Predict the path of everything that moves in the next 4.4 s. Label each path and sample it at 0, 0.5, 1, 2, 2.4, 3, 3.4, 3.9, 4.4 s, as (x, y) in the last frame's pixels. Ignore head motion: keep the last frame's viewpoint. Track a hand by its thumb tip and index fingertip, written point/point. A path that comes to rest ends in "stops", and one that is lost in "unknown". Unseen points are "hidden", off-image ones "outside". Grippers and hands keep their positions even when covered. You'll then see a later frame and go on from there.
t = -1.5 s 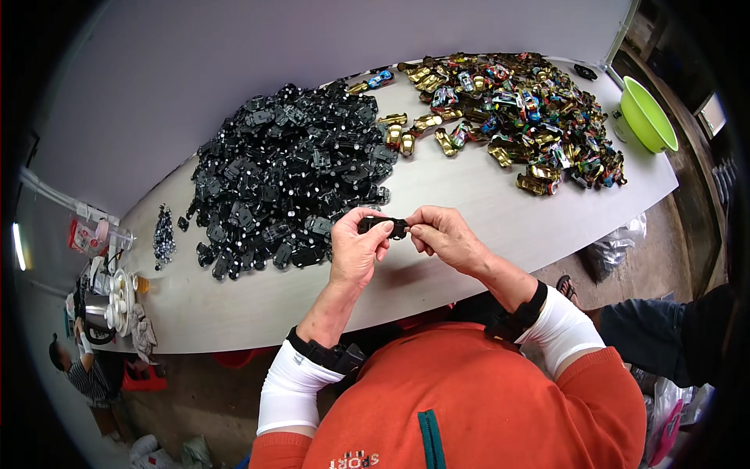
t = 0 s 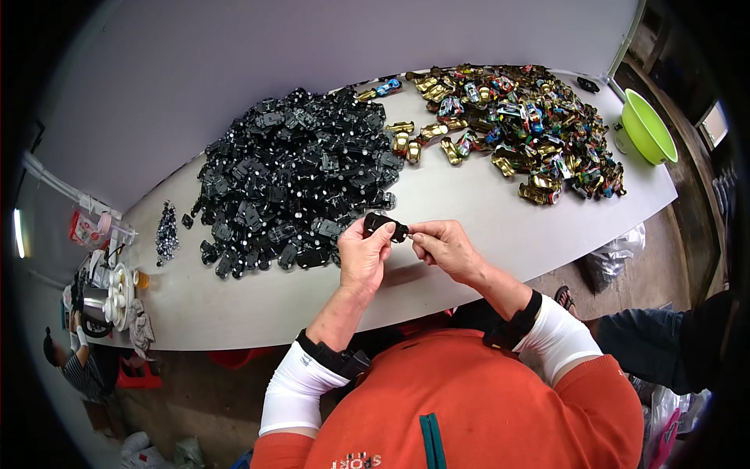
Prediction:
black toy car chassis: (386, 227) (401, 251) (405, 251) (419, 354) hidden hidden hidden hidden hidden
black toy car chassis: hidden (378, 225) (378, 225) (378, 225) (378, 225) (374, 248) (375, 257) (383, 262) (377, 257)
gold toy car body: (503, 166) (503, 166) (503, 166) (503, 166) (503, 166) (503, 166) (503, 163) (471, 184) (466, 190)
left hand: (392, 223)/(386, 221) (400, 251)/(405, 251) (406, 251)/(409, 246) (422, 352)/(423, 351) (415, 343)/(413, 337) (366, 247)/(372, 246) (371, 251)/(369, 256) (382, 252)/(373, 258) (365, 246)/(369, 251)
right hand: (416, 236)/(403, 238) (422, 244)/(415, 248) (419, 248)/(415, 250) (467, 230)/(464, 230) (384, 243)/(399, 234) (388, 257)/(386, 251) (487, 182)/(485, 179) (479, 182)/(481, 187) (473, 192)/(476, 191)

